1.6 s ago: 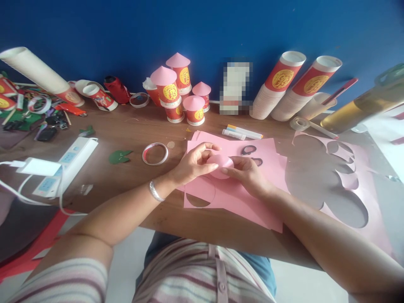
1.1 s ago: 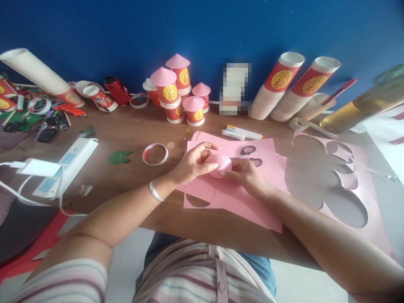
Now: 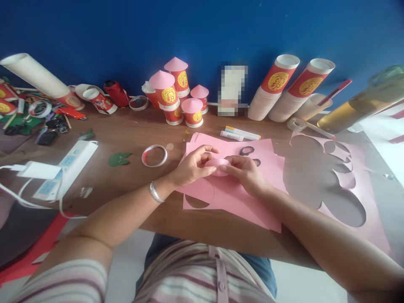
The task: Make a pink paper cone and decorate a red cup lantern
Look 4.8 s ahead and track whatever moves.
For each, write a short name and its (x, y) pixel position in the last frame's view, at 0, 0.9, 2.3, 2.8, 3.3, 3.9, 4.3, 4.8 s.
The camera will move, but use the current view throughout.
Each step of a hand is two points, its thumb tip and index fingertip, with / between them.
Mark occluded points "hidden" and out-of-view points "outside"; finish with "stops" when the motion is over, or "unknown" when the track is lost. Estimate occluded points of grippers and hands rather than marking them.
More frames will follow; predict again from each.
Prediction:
pink paper cone: (218, 165) (218, 164) (222, 162) (216, 158) (219, 158) (209, 146) (189, 135) (225, 154)
left hand: (218, 170)/(218, 153) (216, 165)/(216, 151) (217, 161)/(214, 149) (209, 148)/(208, 145) (211, 156)/(211, 147) (203, 144)/(201, 137) (180, 134)/(180, 131) (218, 158)/(214, 142)
right hand: (219, 165)/(223, 173) (236, 149)/(224, 167) (224, 163)/(218, 167) (224, 161)/(226, 167) (231, 153)/(231, 163) (229, 153)/(225, 152) (223, 158)/(220, 159) (232, 157)/(230, 160)

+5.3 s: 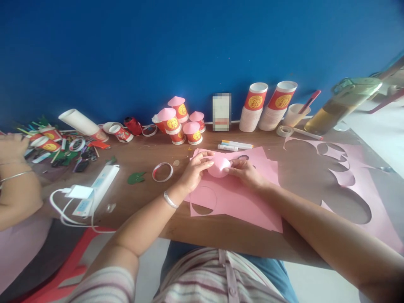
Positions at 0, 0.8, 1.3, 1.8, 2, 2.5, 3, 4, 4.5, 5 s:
pink paper cone: (219, 167) (218, 171) (218, 170) (219, 171) (219, 173) (220, 171) (198, 155) hidden hidden (174, 153)
left hand: (214, 161)/(213, 156) (211, 163)/(210, 156) (211, 163)/(211, 156) (212, 163)/(211, 158) (211, 162)/(211, 157) (212, 162)/(211, 158) (191, 152)/(190, 149) (184, 157)/(186, 161) (186, 157)/(186, 163) (127, 225)/(133, 226)
right hand: (223, 170)/(226, 174) (222, 171)/(226, 176) (224, 170)/(226, 175) (222, 172)/(225, 175) (220, 173)/(230, 178) (222, 166)/(234, 174) (222, 166)/(222, 166) (219, 172)/(219, 174) stops

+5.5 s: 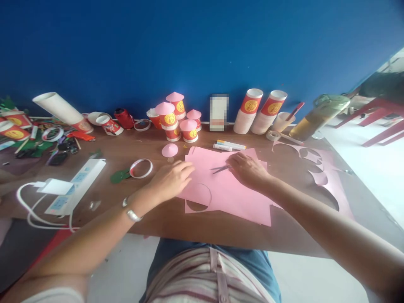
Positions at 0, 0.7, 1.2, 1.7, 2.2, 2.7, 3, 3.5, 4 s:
dark-handled scissors: (226, 167) (228, 179) (227, 181) (227, 169) stops
left hand: (189, 176)/(192, 171) (192, 161)/(194, 158) (199, 149)/(198, 151) (216, 173)/(223, 160) (216, 176)/(220, 163) (214, 175)/(217, 162) stops
right hand: (229, 168)/(227, 167) (234, 176)/(232, 180) (232, 176)/(230, 183) (233, 172)/(225, 175) (230, 168)/(225, 167) (230, 170)/(225, 166) (233, 172)/(226, 166) stops

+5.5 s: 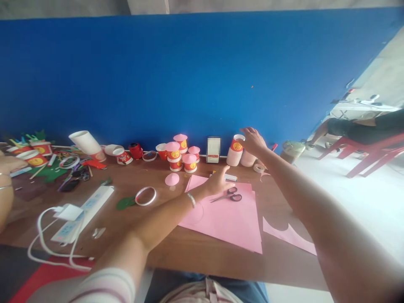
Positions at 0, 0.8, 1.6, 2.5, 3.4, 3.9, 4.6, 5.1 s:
dark-handled scissors: (229, 195) (229, 195) (229, 195) (225, 195) (247, 189) stops
red paper cup with gold emblem: (238, 143) (237, 144) (210, 179) (203, 192) (200, 184) (200, 184) (203, 188) (205, 189)
left hand: (233, 185)/(230, 167) (239, 155)/(232, 145) (204, 179)/(206, 168) (208, 201)/(206, 187) (202, 189)/(203, 183) (202, 188)/(202, 182) (206, 195)/(205, 182) (208, 202)/(207, 178)
right hand: (238, 139)/(239, 131) (233, 140)/(234, 135) (216, 182)/(212, 170) (235, 196)/(232, 199) (222, 184)/(220, 180) (226, 182)/(223, 179) stops

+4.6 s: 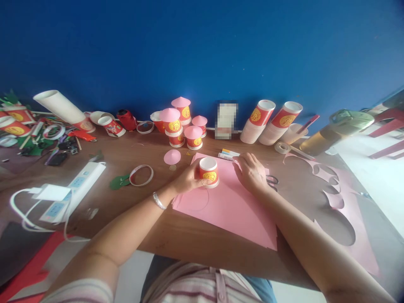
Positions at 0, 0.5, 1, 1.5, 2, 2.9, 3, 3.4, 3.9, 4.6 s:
red paper cup with gold emblem: (209, 172) (211, 173) (211, 172) (210, 172) (210, 172) (210, 176) (211, 176) (211, 176) (209, 181) (209, 181)
white marker with teal end: (227, 155) (227, 155) (227, 155) (227, 155) (227, 155) (227, 155) (227, 155) (232, 157) (224, 162) (223, 169)
left hand: (212, 181)/(211, 164) (214, 189)/(214, 158) (214, 185)/(213, 163) (212, 184)/(213, 159) (212, 182)/(212, 165) (212, 189)/(215, 162) (212, 189)/(214, 161) (209, 189)/(212, 159) (198, 160)/(202, 155) (207, 168)/(205, 166)
right hand: (236, 163)/(232, 160) (236, 163)/(234, 157) (241, 160)/(239, 155) (235, 163)/(234, 157) (238, 159)/(237, 154) (245, 159)/(243, 161) (245, 160)/(244, 161) (246, 160)/(244, 162) (236, 162)/(229, 159) (226, 165)/(222, 168)

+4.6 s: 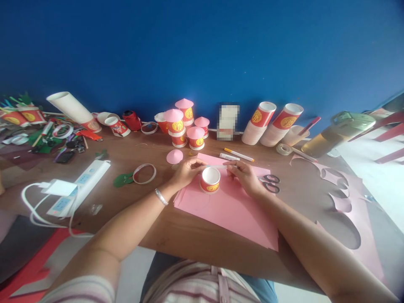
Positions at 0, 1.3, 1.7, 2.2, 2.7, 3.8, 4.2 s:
red paper cup with gold emblem: (210, 179) (210, 179) (210, 179) (203, 167) (205, 170) (202, 171) (203, 173)
white marker with teal end: (224, 166) (244, 161) (245, 163) (242, 163) (233, 167) (215, 198) (215, 208)
left hand: (209, 167)/(207, 166) (197, 161)/(202, 157) (213, 198)/(217, 169) (206, 174)/(209, 163) (209, 170)/(213, 166) (210, 168)/(212, 167) (209, 165)/(215, 167)
right hand: (228, 165)/(224, 167) (244, 155)/(242, 156) (247, 154)/(247, 161) (243, 156)/(247, 165) (239, 164)/(241, 171) (219, 205)/(212, 203) (214, 214)/(208, 211)

